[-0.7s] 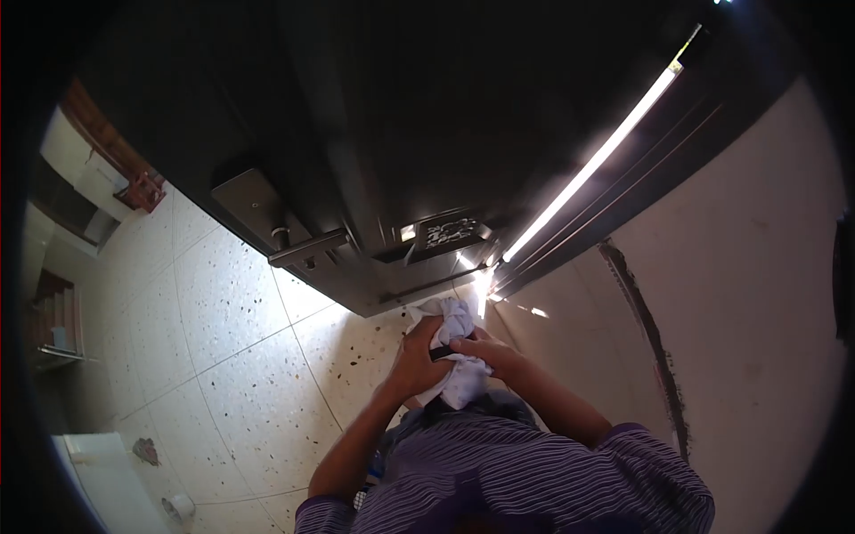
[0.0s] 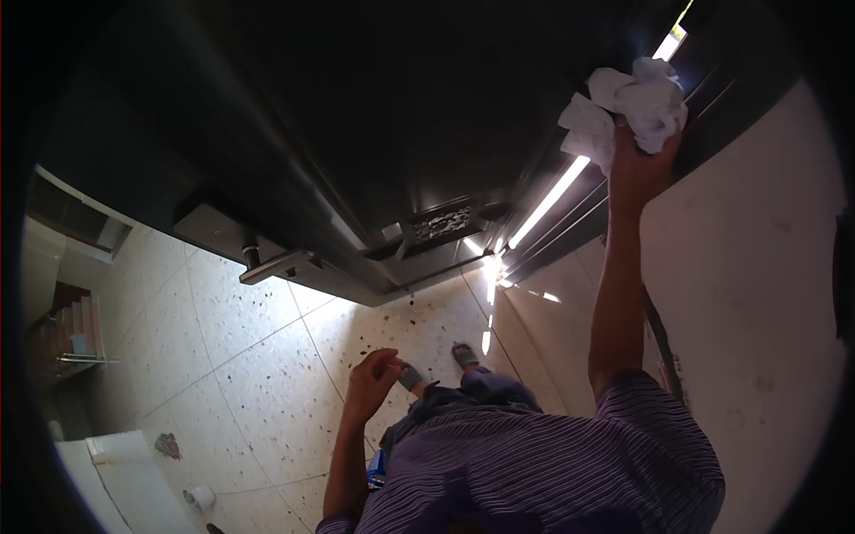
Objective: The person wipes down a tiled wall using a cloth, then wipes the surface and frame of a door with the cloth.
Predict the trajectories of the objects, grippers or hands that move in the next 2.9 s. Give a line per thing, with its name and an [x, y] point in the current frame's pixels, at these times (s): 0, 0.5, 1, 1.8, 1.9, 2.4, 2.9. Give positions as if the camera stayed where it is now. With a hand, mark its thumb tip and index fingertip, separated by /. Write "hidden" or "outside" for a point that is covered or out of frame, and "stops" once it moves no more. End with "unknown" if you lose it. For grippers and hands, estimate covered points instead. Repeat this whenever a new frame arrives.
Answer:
white cloth with dark trim: [632, 109] [476, 303] [524, 280] [553, 246] [566, 240] [536, 282] [561, 374]
left hand: [396, 368]/[395, 353] [423, 338]/[418, 328] [524, 283]/[518, 273] [564, 242]/[561, 238] [571, 232]/[568, 227] [544, 278]/[542, 282] [559, 365]/[557, 372]
right hand: [614, 127]/[650, 116] [482, 299]/[485, 287] [549, 318]/[552, 300] [536, 452]/[534, 448] [532, 456]/[530, 453] [484, 477]/[483, 474] [450, 489]/[443, 489]

